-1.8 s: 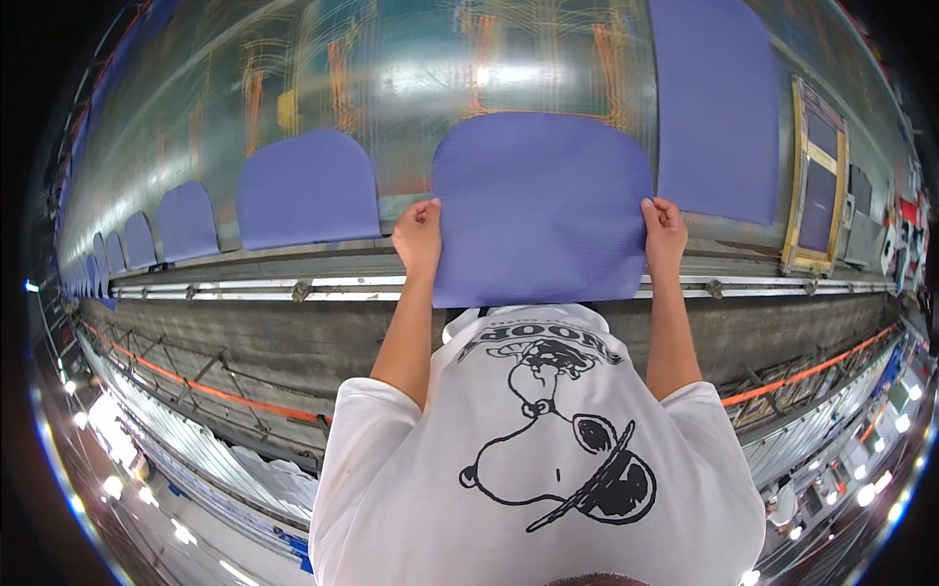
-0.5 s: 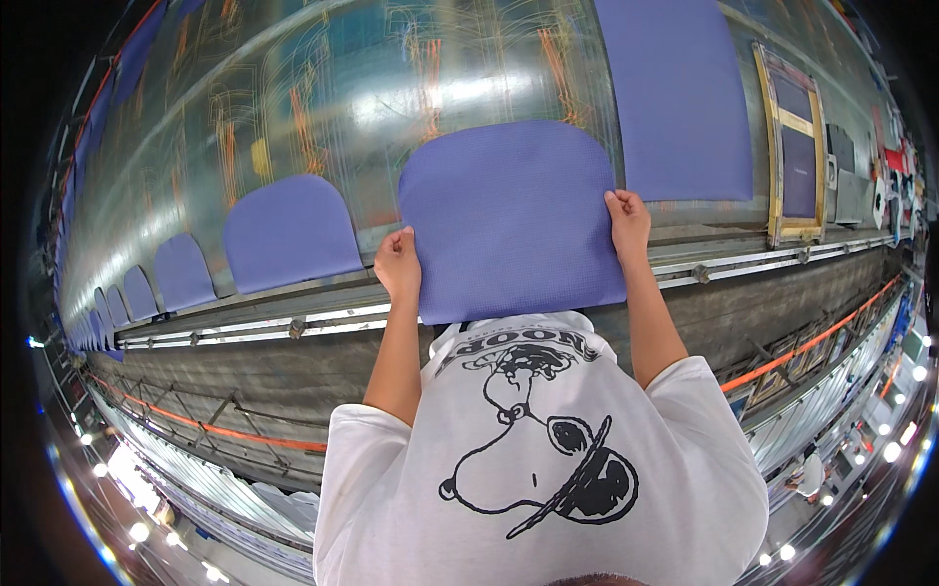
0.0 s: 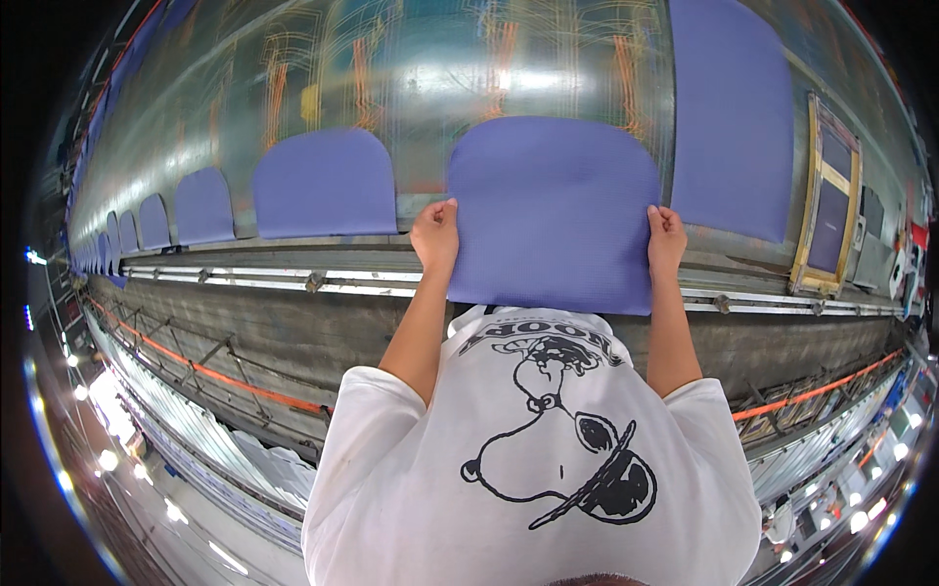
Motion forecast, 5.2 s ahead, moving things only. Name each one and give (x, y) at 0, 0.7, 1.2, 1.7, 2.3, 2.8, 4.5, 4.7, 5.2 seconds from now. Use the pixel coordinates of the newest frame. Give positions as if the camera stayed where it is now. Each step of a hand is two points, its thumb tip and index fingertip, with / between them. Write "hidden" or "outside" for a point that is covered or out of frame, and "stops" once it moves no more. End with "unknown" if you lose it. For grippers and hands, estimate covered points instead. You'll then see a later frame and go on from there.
left hand: (452, 201)/(447, 207) (453, 200)/(447, 206) (447, 200)/(441, 207) (443, 199)/(438, 208) (450, 199)/(443, 205) (454, 199)/(448, 206) (481, 201)/(474, 181) (534, 209)/(537, 188) (535, 214)/(527, 170)
right hand: (652, 208)/(655, 210) (652, 209)/(657, 212) (648, 215)/(649, 221) (648, 213)/(649, 221) (652, 213)/(654, 220) (654, 212)/(656, 220) (618, 212)/(629, 202) (564, 217)/(569, 196) (569, 217)/(584, 175)

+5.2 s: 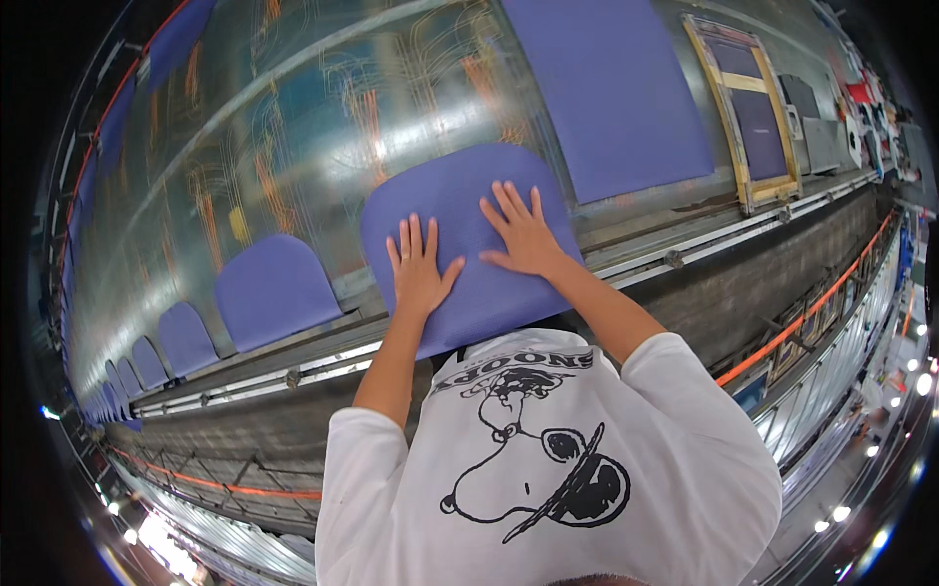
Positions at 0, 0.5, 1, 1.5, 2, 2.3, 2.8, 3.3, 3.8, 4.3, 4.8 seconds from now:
purple rounded fabric sheet: (469, 246) (472, 239) (476, 239) (473, 247) (463, 231) (468, 217) (469, 217) (467, 215) stops
left hand: (455, 248)/(432, 211) (463, 268)/(437, 231) (449, 301)/(426, 279) (467, 310)/(450, 278) (451, 255)/(438, 241) (490, 276)/(473, 278) (508, 275)/(497, 269) (528, 274)/(524, 256) (532, 252)/(522, 247) (407, 209)/(377, 188) (394, 203)/(355, 198)
right hand: (487, 238)/(485, 194) (498, 252)/(491, 221) (556, 259)/(562, 235) (514, 285)/(522, 245) (520, 267)/(514, 242) (516, 266)/(523, 254) (541, 275)/(538, 257) (550, 264)/(550, 256) (562, 249)/(560, 227) (503, 221)/(493, 186) (521, 191)/(521, 157)

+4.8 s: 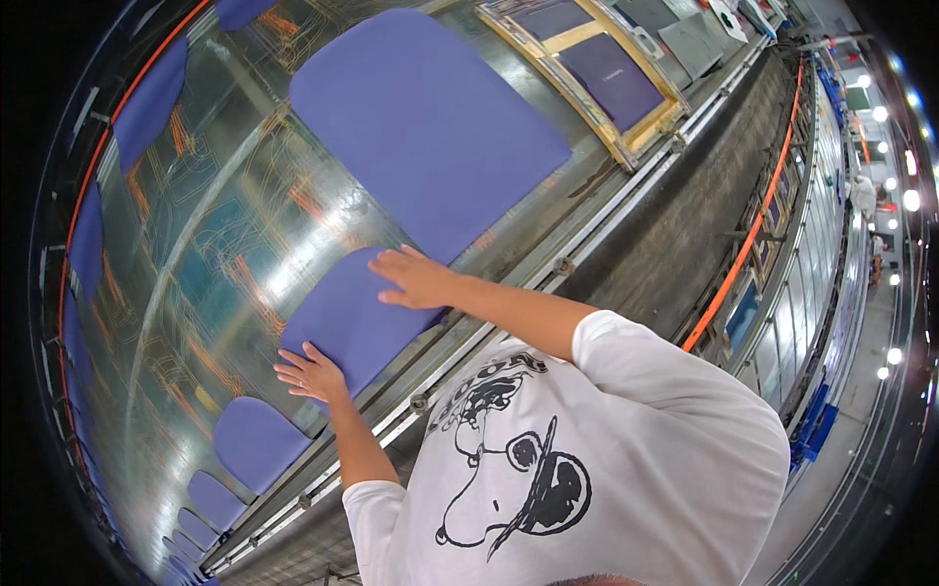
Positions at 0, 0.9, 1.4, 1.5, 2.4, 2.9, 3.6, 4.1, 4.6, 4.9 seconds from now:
purple rounded fabric sheet: (425, 129) (425, 127) (505, 172) (509, 206) (519, 222) (535, 231) (535, 237) (519, 228) (510, 208) (506, 216)
left hand: (309, 343)/(280, 352) (468, 242)/(487, 240) (486, 302)/(479, 297) (526, 337)/(524, 335) (450, 309)/(437, 317) (505, 341)/(480, 345) (512, 346)/(511, 350) (466, 309)/(465, 311) (444, 279)/(445, 282) (443, 275)/(444, 284)
right hand: (388, 293)/(376, 262) (517, 129)/(525, 141) (631, 190)/(635, 201) (627, 237)/(634, 247) (587, 197)/(579, 195) (600, 202)/(593, 201) (604, 207)/(598, 206) (579, 182)/(574, 186) (579, 157)/(574, 160) (571, 163)/(569, 168)

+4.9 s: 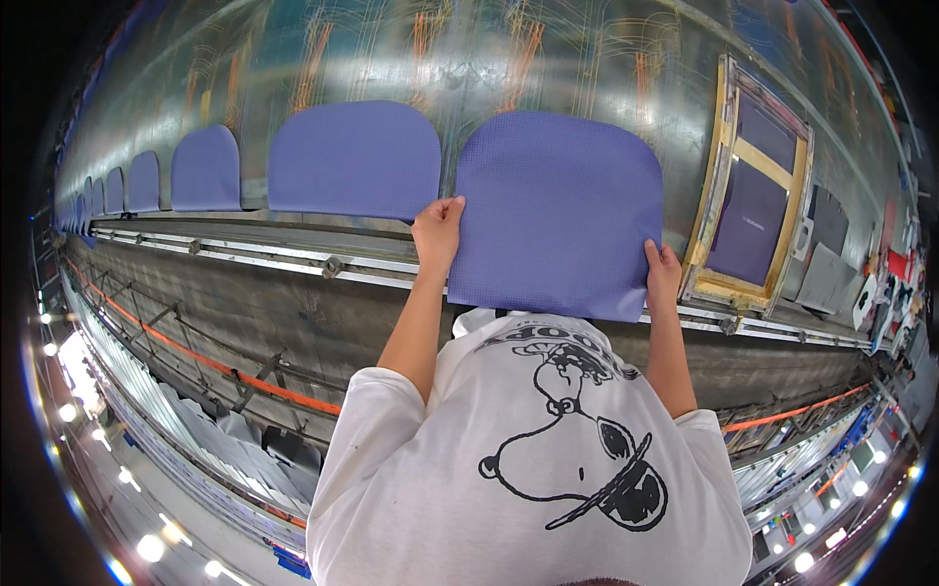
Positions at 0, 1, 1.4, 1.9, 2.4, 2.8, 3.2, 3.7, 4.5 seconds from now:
left hand: (460, 199)/(453, 205) (449, 199)/(442, 208) (444, 203)/(438, 212) (450, 204)/(442, 211) (452, 201)/(445, 210) (450, 202)/(444, 208) (455, 203)/(447, 208) (450, 200)/(440, 207) (439, 197)/(432, 208)
right hand: (650, 242)/(644, 243) (642, 243)/(639, 247) (638, 252)/(636, 255) (644, 248)/(643, 250) (647, 243)/(646, 245) (641, 241)/(641, 247) (643, 239)/(644, 246) (641, 241)/(643, 248) (629, 240)/(633, 242)

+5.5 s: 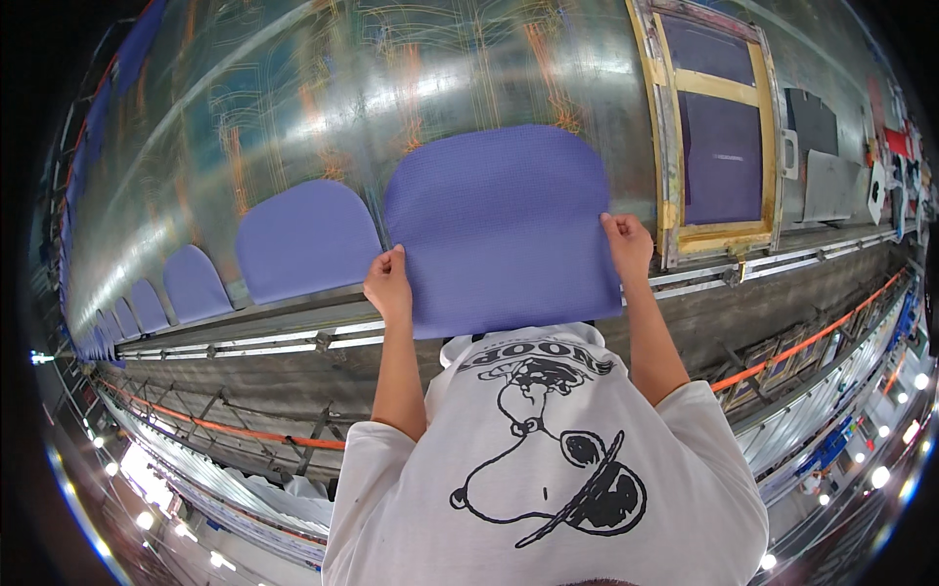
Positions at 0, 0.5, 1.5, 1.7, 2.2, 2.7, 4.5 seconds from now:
left hand: (399, 247)/(397, 256) (412, 244)/(398, 230) (452, 196)/(426, 163) (452, 205)/(410, 171) (458, 242)/(433, 200) (477, 270)/(458, 246) (353, 444)/(364, 443)
right hand: (604, 217)/(610, 225) (583, 219)/(595, 206) (547, 185)/(553, 150) (548, 195)/(565, 153) (558, 223)/(560, 187) (557, 258)/(564, 234) (155, 533)/(154, 526)

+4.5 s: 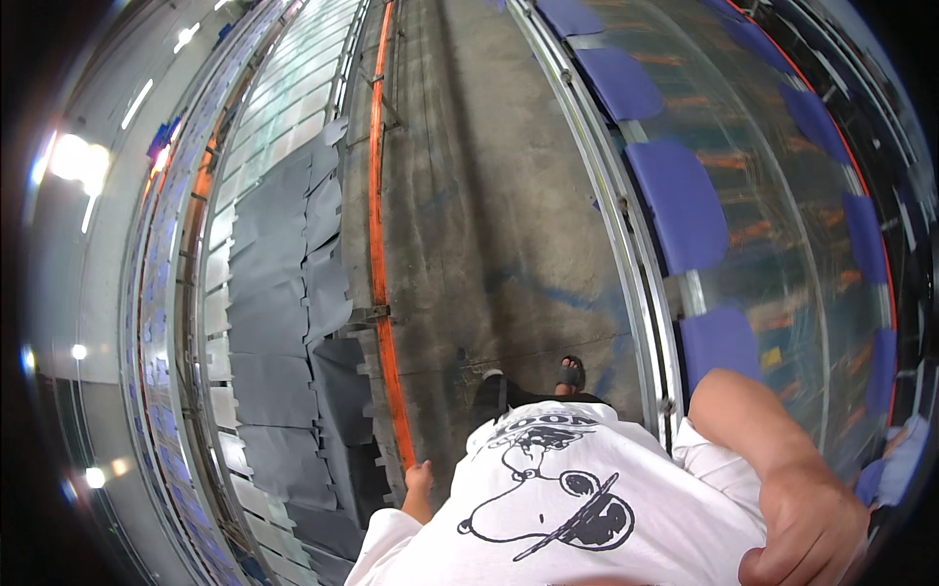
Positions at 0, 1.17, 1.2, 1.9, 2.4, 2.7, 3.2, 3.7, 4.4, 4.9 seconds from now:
left hand: (429, 460)/(430, 470) (393, 164)/(395, 172) (395, 168)/(396, 176) (433, 4)/(434, 9) outside outside outside outside outside outside
right hand: outside outside outside (505, 6)/(503, 11) (523, 4)/(517, 12) (513, 2)/(515, 8) (522, 8)/(524, 17) (522, 6)/(522, 12) (533, 3)/(531, 9) (538, 16)/(538, 24)

